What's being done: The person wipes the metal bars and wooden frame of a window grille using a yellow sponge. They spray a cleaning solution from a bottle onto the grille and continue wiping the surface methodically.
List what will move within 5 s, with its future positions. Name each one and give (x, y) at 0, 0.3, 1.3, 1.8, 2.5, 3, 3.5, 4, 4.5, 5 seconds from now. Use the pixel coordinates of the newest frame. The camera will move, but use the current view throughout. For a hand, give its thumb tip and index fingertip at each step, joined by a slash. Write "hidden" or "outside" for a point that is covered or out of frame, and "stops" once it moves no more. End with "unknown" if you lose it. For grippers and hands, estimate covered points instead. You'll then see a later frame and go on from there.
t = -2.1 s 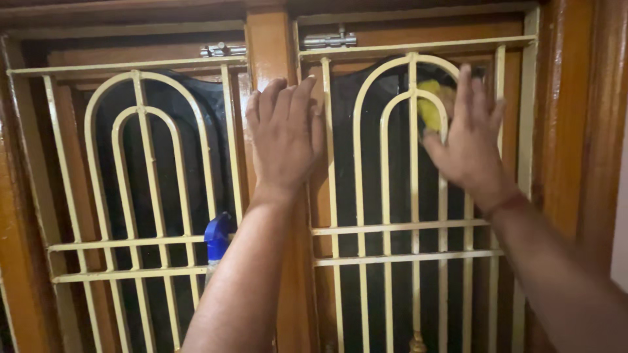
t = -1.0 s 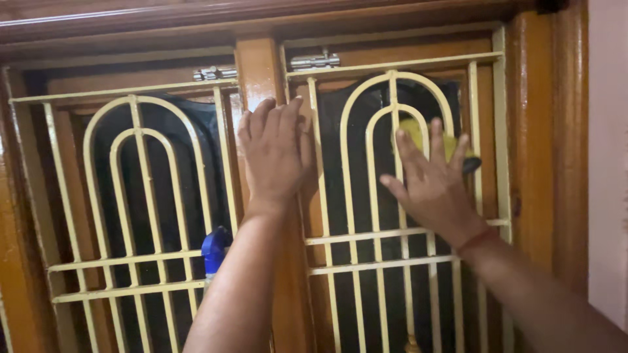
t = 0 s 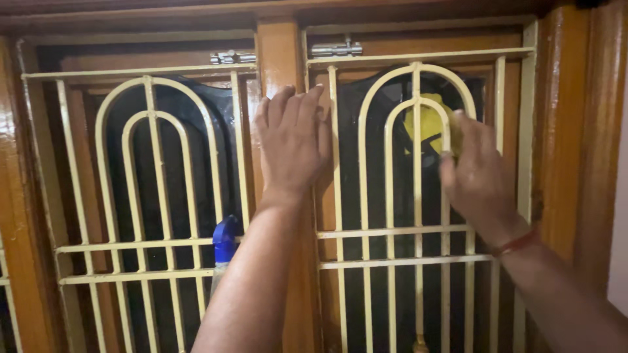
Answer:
yellow cleaning cloth: (427, 124) (424, 120) (411, 191) (415, 169) (421, 125) (412, 117) (400, 135) (412, 163) (413, 219) (401, 179)
left hand: (319, 117)/(317, 87) (320, 118)/(317, 88) (324, 125)/(325, 90) (330, 124)/(332, 90) (342, 131)/(342, 97) (339, 149)/(353, 117) (391, 179)/(400, 137) (411, 194)/(396, 156) (425, 244)/(397, 214) (372, 194)/(382, 160)
right hand: (442, 155)/(456, 113) (396, 171)/(419, 122) (416, 195)/(418, 178) (408, 191)/(405, 161) (414, 164)/(439, 123) (399, 161)/(402, 129) (426, 156)/(417, 139) (441, 169)/(440, 140) (424, 188)/(431, 160) (412, 202)/(405, 182)

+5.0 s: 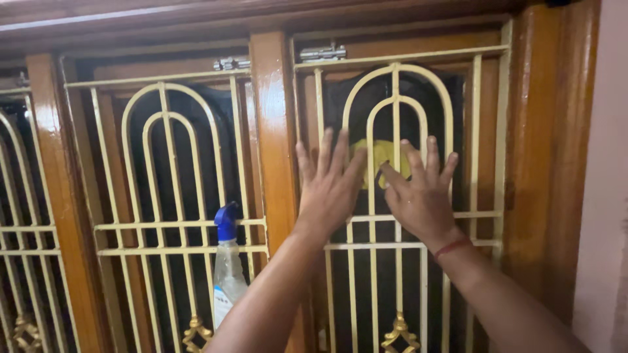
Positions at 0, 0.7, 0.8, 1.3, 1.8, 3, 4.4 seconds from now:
yellow cleaning cloth: (380, 163) (377, 101) (378, 93) (370, 112) (375, 124) (365, 129) (371, 146)
left hand: (353, 176)/(362, 145) (364, 134)/(366, 98) (363, 127)/(370, 88) (358, 147)/(352, 114) (358, 159)/(354, 122) (372, 158)/(352, 124) (394, 180)/(360, 134)
right hand: (390, 184)/(384, 166) (389, 161)/(386, 136) (390, 165)/(389, 142) (393, 166)/(391, 148) (395, 168)/(393, 151) (405, 176)/(408, 150) (405, 174)/(408, 150)

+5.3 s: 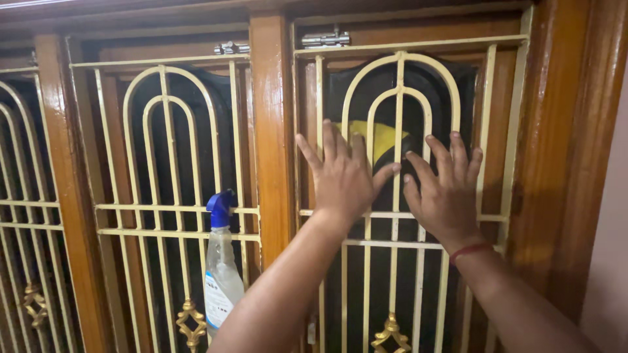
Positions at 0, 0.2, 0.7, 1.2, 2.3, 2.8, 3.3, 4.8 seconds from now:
yellow cleaning cloth: (371, 140) (375, 123) (371, 106) (363, 183) (368, 184) (372, 180) (372, 154) (369, 171)
left hand: (398, 166)/(354, 130) (396, 140)/(356, 94) (381, 123)/(347, 76) (376, 211)/(341, 162) (362, 199)/(350, 183) (346, 188)/(353, 170) (359, 150)/(347, 145) (409, 205)/(386, 178)
right hand: (408, 178)/(412, 157) (409, 178)/(412, 156) (411, 180)/(413, 156) (411, 180)/(415, 155) (409, 186)/(405, 165) (407, 189)/(403, 167) (408, 190)/(403, 167) (421, 184)/(422, 157)

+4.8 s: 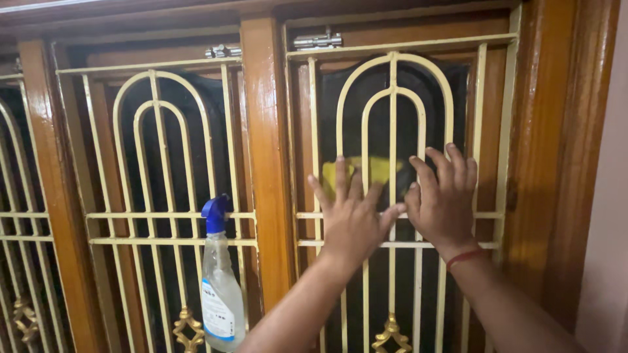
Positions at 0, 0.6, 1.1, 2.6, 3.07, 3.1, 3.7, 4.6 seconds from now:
yellow cleaning cloth: (363, 175) (362, 150) (363, 181) (361, 190) (349, 142) (350, 143) (341, 211) (347, 248)
left hand: (403, 208)/(379, 181) (395, 186)/(381, 173) (381, 217)/(373, 184) (355, 235)/(347, 190) (335, 161)/(331, 137) (332, 158)/(330, 136) (317, 228)/(314, 224) (328, 274)/(328, 243)
right hand: (414, 186)/(414, 160) (407, 194)/(400, 159) (401, 202)/(395, 170) (358, 226)/(357, 204) (358, 167)/(354, 140) (358, 166)/(354, 137) (346, 229)/(335, 203) (349, 246)/(334, 213)

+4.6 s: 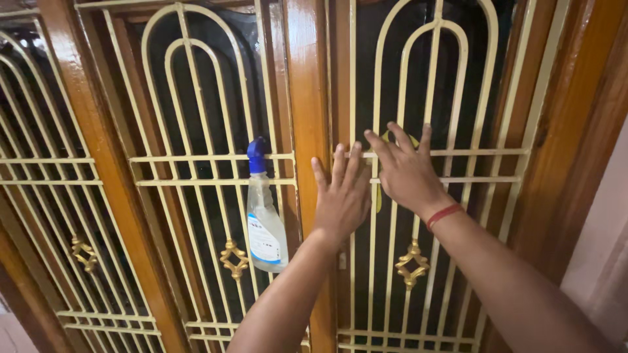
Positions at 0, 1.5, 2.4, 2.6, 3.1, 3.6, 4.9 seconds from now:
yellow cleaning cloth: (383, 167) (403, 179) (423, 276) (436, 256) (422, 232) (420, 173) (388, 149)
left hand: (363, 191)/(364, 163) (357, 217)/(366, 193) (421, 242)/(418, 227) (433, 239)/(430, 232) (435, 192)/(434, 191) (409, 133)/(399, 135) (388, 95)/(386, 69)
right hand: (384, 165)/(371, 134) (388, 212)/(381, 199) (443, 212)/(429, 209) (456, 195)/(443, 187) (441, 220)/(428, 207) (414, 184)/(429, 148) (389, 125)/(384, 104)

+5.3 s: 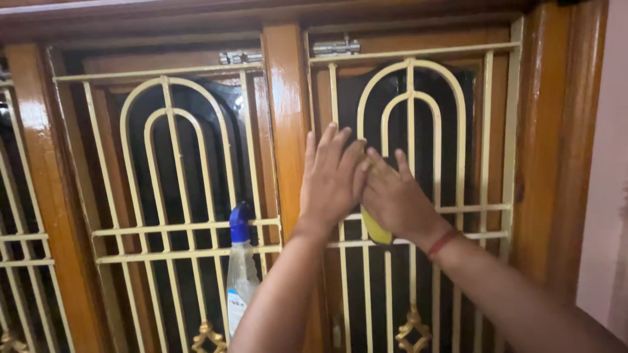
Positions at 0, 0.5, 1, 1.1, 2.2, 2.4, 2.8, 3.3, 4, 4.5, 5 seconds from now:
yellow cleaning cloth: (375, 218) (368, 100) (360, 204) (356, 204) (379, 184) (393, 127) (379, 157) (403, 175) (405, 202) (346, 262) (424, 139)
left hand: (366, 162)/(360, 139) (361, 164)/(354, 140) (352, 163)/(344, 139) (352, 163)/(345, 139) (358, 161)/(352, 134) (358, 163)/(353, 138) (355, 165)/(350, 142) (359, 168)/(349, 142) (364, 175)/(355, 142) (357, 175)/(355, 145) (354, 173)/(351, 143)
right hand: (359, 197)/(355, 174) (370, 87)/(377, 73) (345, 199)/(335, 178) (360, 225)/(343, 209) (381, 216)/(366, 196) (393, 138)/(386, 107) (389, 161)/(376, 134) (412, 174)/(398, 155) (413, 212)/(398, 198) (345, 276)/(336, 266) (405, 160)/(391, 145)

